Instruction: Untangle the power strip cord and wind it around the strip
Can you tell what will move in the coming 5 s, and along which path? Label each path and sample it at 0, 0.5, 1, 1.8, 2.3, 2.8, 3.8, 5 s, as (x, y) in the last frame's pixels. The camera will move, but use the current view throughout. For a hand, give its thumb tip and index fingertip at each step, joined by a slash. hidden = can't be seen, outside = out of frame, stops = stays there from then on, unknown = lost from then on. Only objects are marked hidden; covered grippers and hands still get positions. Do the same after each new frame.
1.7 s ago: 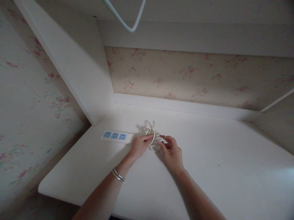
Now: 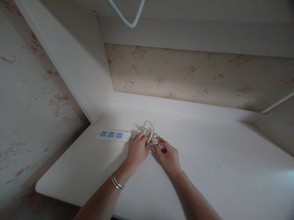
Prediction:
white power strip with blue sockets and cord: (114, 135) (115, 135) (118, 135) (123, 136) stops
left hand: (150, 143)/(149, 144) (144, 143)/(145, 141) (150, 142)/(151, 142) (151, 142)/(154, 138) (150, 142)/(154, 140) (145, 142)/(150, 140) (148, 143)/(152, 144) (148, 141)/(148, 142)
right hand: (156, 146)/(157, 144) (153, 147)/(151, 140) (155, 145)/(151, 138) (157, 143)/(159, 135) (157, 142)/(158, 136) (161, 141)/(158, 138) (165, 139)/(160, 142) (150, 160)/(145, 151)

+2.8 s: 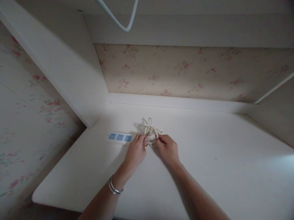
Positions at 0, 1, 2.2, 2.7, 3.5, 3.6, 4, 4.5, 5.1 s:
white power strip with blue sockets and cord: (123, 138) (122, 137) (121, 139) (121, 140) (118, 143) (116, 144) (111, 145) (103, 144) (103, 144)
left hand: (143, 142)/(147, 139) (146, 142)/(149, 142) (145, 141)/(145, 141) (145, 141)/(145, 141) (141, 140)/(141, 141) (138, 140)/(139, 140) (133, 138)/(135, 137) (152, 141)/(149, 134) (144, 135)/(145, 131)
right hand: (158, 139)/(155, 137) (162, 137)/(157, 140) (149, 159)/(143, 151) (157, 138)/(154, 138) (163, 125)/(166, 127) (164, 127)/(166, 130) (164, 136)/(162, 139) (153, 148)/(148, 141) (159, 143)/(157, 140)

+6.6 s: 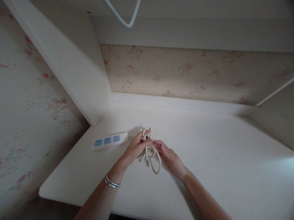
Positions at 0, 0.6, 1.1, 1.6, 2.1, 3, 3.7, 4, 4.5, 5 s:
left hand: (152, 140)/(151, 133) (148, 138)/(149, 137) (146, 132)/(145, 134) (142, 130)/(143, 135) (149, 141)/(153, 136) (154, 144)/(156, 141) (149, 138)/(152, 138) (149, 135)/(151, 141) (149, 135)/(149, 141) (152, 140)/(153, 143)
right hand: (162, 146)/(152, 145) (166, 140)/(164, 131) (169, 137)/(168, 137) (161, 144)/(164, 144) (167, 139)/(169, 139) (166, 139)/(163, 138) (166, 140)/(164, 139) (164, 142)/(160, 139) (158, 147)/(159, 139) (158, 145)/(158, 139)

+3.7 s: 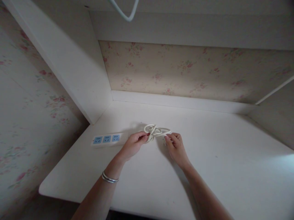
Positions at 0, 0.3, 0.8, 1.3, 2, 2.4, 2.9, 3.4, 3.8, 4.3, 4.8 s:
white power strip with blue sockets and cord: (109, 139) (110, 139) (109, 140) (109, 142) (110, 142) (117, 141) (119, 140) stops
left hand: (149, 136)/(152, 136) (149, 133)/(151, 139) (149, 133)/(149, 139) (152, 138)/(153, 141) (154, 143)/(158, 139) (146, 131)/(147, 133) (164, 158)/(171, 158) (158, 153)/(163, 148) (162, 157)/(163, 148) (154, 154)/(157, 154) (156, 153)/(159, 147)
right hand: (166, 138)/(164, 137) (164, 140)/(160, 137) (158, 144)/(159, 137) (158, 143)/(158, 137) (154, 145)/(156, 134) (165, 136)/(162, 136) (168, 134)/(165, 134) (170, 134)/(170, 132) (172, 134)/(171, 133) (172, 135)/(172, 133) (170, 141)/(170, 137)

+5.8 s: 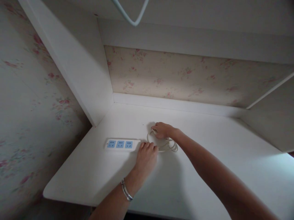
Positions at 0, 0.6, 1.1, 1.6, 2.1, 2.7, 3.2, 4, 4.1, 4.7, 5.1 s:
left hand: (156, 152)/(156, 152) (163, 149)/(158, 152) (163, 151)/(162, 144) (169, 156)/(166, 154) (169, 148)/(168, 145) (158, 139)/(159, 141) (155, 138)/(155, 141) (151, 135)/(152, 139) (150, 134)/(151, 137) (151, 133)/(151, 136) (149, 132)/(148, 135)
right hand: (157, 135)/(152, 130) (176, 121)/(176, 125) (181, 132)/(179, 138) (183, 133)/(179, 137) (172, 137)/(166, 139) (164, 142)/(162, 145) (163, 144)/(162, 145) (165, 154)/(165, 153) (165, 155)/(166, 153) (176, 142)/(167, 145) (183, 152)/(175, 146)

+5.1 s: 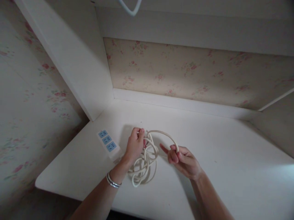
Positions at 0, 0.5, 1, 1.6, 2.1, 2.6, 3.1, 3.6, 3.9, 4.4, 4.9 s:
white power strip with blue sockets and cord: (109, 144) (108, 144) (108, 144) (110, 142) (112, 141) (111, 141) (112, 140) (111, 140) (105, 136) (100, 136) (98, 136)
left hand: (144, 129)/(144, 133) (143, 130)/(142, 135) (143, 129)/(142, 135) (158, 145)/(153, 134) (158, 163)/(155, 135) (145, 135)/(145, 133) (141, 136)/(147, 134) (155, 144)/(156, 146) (141, 130)/(141, 130) (155, 146)/(157, 135) (163, 144)/(162, 150)
right hand: (178, 154)/(170, 147) (176, 154)/(166, 155) (192, 144)/(184, 142) (195, 134)/(192, 130) (204, 134)/(202, 133) (200, 133)/(197, 134) (191, 134)/(192, 134) (198, 134)/(197, 132) (212, 133)/(212, 131) (221, 123)/(219, 119) (193, 113)/(190, 109)

